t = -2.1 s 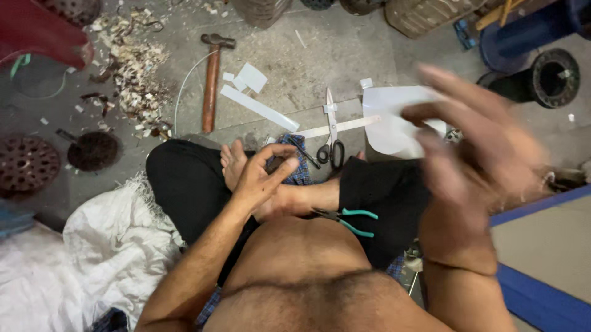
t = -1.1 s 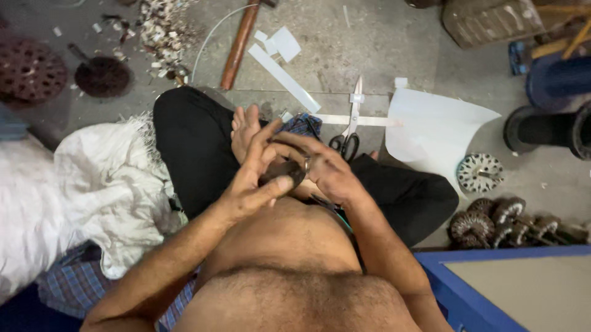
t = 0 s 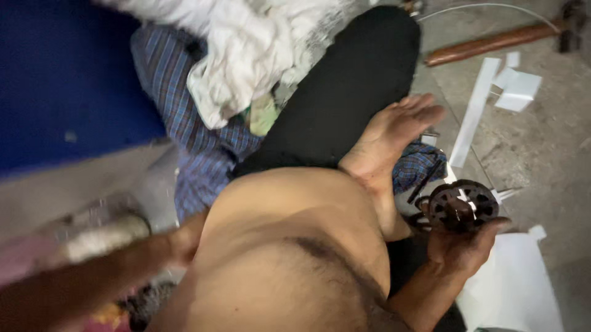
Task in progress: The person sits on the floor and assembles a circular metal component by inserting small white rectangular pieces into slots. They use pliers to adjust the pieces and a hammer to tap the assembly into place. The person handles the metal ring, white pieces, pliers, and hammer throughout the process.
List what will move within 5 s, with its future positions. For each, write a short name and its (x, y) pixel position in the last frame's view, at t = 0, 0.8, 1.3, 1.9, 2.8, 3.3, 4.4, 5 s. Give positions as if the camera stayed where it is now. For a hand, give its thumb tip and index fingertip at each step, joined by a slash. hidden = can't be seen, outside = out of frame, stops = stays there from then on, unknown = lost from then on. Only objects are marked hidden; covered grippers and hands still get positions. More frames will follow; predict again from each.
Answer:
slotted metal ring: (463, 207) (471, 209) (472, 225) (456, 136) (517, 140) (580, 193) outside outside
wooden-handled hammer: (503, 39) (503, 39) (503, 39) (503, 39) (521, 68) (532, 203) (560, 242) (554, 247)
left hand: (232, 210)/(251, 221) (228, 274)/(234, 271) (300, 159)/(307, 150) (437, 143)/(441, 136) (498, 133)/(503, 129) (587, 181)/(584, 177) (588, 229)/outside (588, 225)/outside
right hand: (512, 231)/(484, 198) (522, 226)/(492, 193) (523, 249)/(492, 210) (525, 121)/(515, 120) (507, 67)/(542, 80) (534, 225)/(544, 220) (578, 265)/outside (570, 266)/outside

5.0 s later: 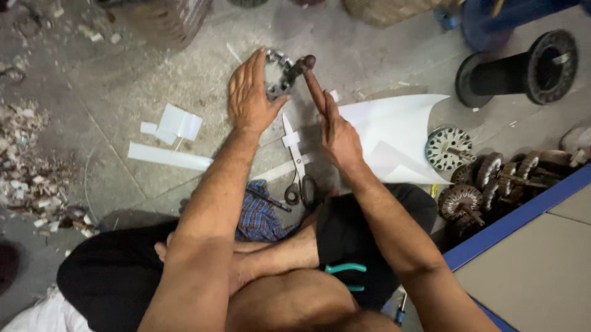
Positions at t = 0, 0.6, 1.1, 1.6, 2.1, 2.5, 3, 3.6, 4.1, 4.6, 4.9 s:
slotted metal ring: (274, 74) (271, 71) (275, 72) (272, 75) (274, 77) (274, 75) (273, 76) (278, 92) stops
wooden-handled hammer: (319, 100) (327, 107) (315, 111) (331, 109) (335, 119) (331, 120) (314, 106) (298, 102) (295, 115) (320, 95) (346, 77)
left hand: (288, 98)/(260, 47) (282, 99)/(253, 44) (283, 100)/(254, 45) (279, 105)/(247, 46) (273, 104)/(261, 46) (272, 104)/(258, 49) (267, 103)/(247, 44) (192, 136)/(192, 109) (171, 203)/(173, 181) (163, 247)/(162, 222) (143, 277)/(140, 253)
right hand: (322, 118)/(330, 92) (328, 128)/(338, 101) (321, 133)/(326, 102) (331, 127)/(341, 102) (330, 136)/(343, 110) (323, 131)/(330, 102) (317, 129)/(323, 101) (298, 122)/(298, 92) (302, 139)/(299, 106) (320, 116)/(325, 88) (347, 97)/(345, 73)

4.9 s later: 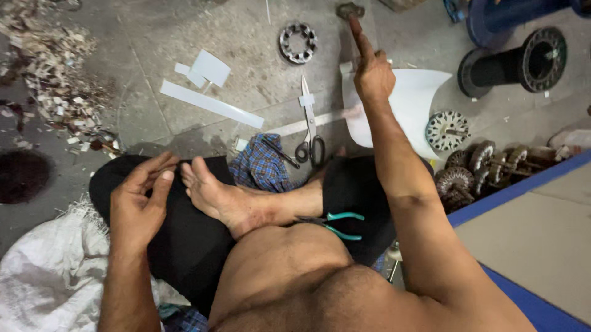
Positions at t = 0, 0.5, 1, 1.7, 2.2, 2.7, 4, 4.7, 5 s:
slotted metal ring: (298, 43) (298, 43) (298, 43) (298, 43) (308, 48) (297, 73) (280, 97) stops
wooden-handled hammer: (361, 44) (360, 66) stops
small white rectangular piece: (307, 100) (311, 107) (284, 171) (284, 151) (313, 116) (309, 114) (272, 107) stops
left hand: (169, 173)/(168, 154) (196, 189)/(197, 168) (265, 179)/(276, 178) (286, 151)/(281, 149) (301, 82)/(305, 61) (298, 85)/(288, 77) (278, 103)/(256, 81) (277, 105)/(256, 85) (268, 93)/(261, 90)
right hand: (361, 60)/(363, 36) (307, 117)/(309, 101) (291, 169)/(293, 162) (299, 170)/(296, 142) (319, 124)/(322, 110) (316, 119)/(318, 110) (278, 111)/(278, 104) stops

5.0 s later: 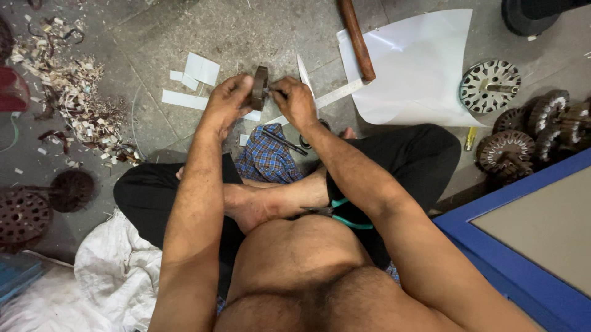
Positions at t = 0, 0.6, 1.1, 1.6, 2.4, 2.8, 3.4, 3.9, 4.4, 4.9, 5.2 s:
slotted metal ring: (260, 88) (259, 88) (264, 93) (259, 94) (242, 120) stops
left hand: (250, 81)/(249, 77) (252, 95)/(254, 79) (252, 99)/(254, 95) (254, 102)/(257, 97) outside (111, 65)/outside (76, 106)/(123, 35) (283, 148)/(276, 129) (301, 127)/(296, 116) (258, 108)/(260, 100) (190, 86)/(205, 87)
right hand: (272, 93)/(271, 87) (272, 96)/(269, 85) (275, 99)/(271, 92) (274, 100)/(268, 92) outside outside (398, 23)/outside (390, 43)/outside (370, 61)/(278, 8) (357, 70)/(276, 21) (347, 83)/(278, 43)

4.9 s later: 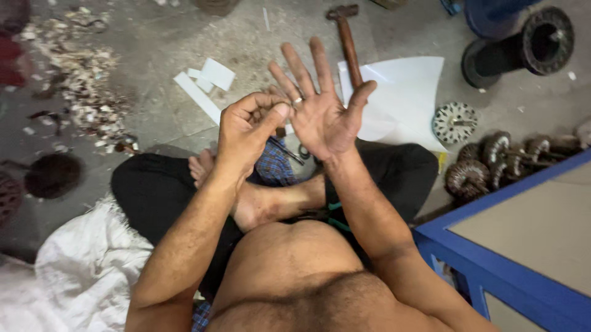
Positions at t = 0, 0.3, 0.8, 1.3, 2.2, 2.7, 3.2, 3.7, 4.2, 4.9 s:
slotted metal ring: (280, 130) (280, 130) (280, 130) (292, 98) (295, 93) (297, 86) (301, 82) (303, 78) (302, 77) (303, 73)
left hand: (286, 108)/(288, 103) (220, 84)/(231, 89) (243, 100)/(239, 96) (262, 125)/(260, 113) (253, 108)/(266, 86) (254, 104)/(268, 80) (255, 103)/(270, 77) (260, 100)/(267, 74) (283, 117)/(265, 88) (283, 110)/(271, 76)
right hand: (378, 86)/(314, 41) (369, 95)/(310, 59) (299, 108)/(299, 103) (279, 115)/(276, 104) (274, 105)/(274, 100) (275, 99)/(274, 98) (277, 96)/(276, 96) (279, 92)/(277, 95) (276, 102)/(277, 99) (279, 101)/(278, 99)

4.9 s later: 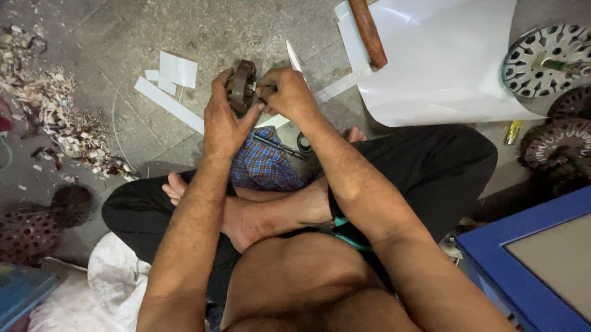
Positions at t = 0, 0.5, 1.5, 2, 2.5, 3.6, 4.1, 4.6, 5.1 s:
slotted metal ring: (242, 88) (242, 88) (241, 86) (233, 91) (226, 84) (243, 85) (236, 84) (242, 83) (243, 90)
small white rectangular piece: (252, 87) (252, 87) (253, 89) (242, 88) (245, 84) (233, 93) (227, 90) (240, 89) (253, 88)
black-handled scissors: (301, 90) (301, 90) (301, 90) (303, 81) (325, 70) stops
left hand: (263, 107)/(230, 69) (267, 112)/(232, 69) (263, 113)/(233, 81) (244, 104)/(232, 97) (224, 91)/(221, 87) (261, 112)/(202, 80) (254, 109)/(213, 82) (255, 111)/(230, 84) (249, 116)/(234, 85)
right hand: (259, 91)/(259, 87) (260, 83)/(259, 77) (264, 97)/(257, 85) (308, 90)/(297, 79) (264, 99)/(254, 87) (261, 100)/(258, 88) (268, 100)/(255, 84) (272, 101)/(258, 89) (260, 98)/(258, 83)

